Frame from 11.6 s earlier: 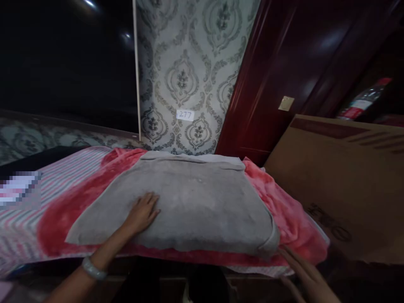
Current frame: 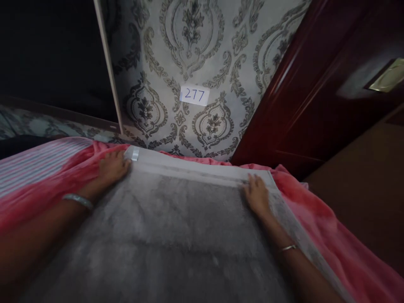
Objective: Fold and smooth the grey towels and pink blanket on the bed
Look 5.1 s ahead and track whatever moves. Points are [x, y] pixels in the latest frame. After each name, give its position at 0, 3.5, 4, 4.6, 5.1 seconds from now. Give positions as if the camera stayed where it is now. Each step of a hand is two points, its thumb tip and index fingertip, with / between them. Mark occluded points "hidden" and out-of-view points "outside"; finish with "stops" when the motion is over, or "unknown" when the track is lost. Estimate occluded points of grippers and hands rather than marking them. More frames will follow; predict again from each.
large grey towel: [186, 234] [196, 242] [199, 257] [182, 248] [190, 241]
left hand: [131, 160]/[125, 153] outside outside outside [119, 230]/[123, 206]

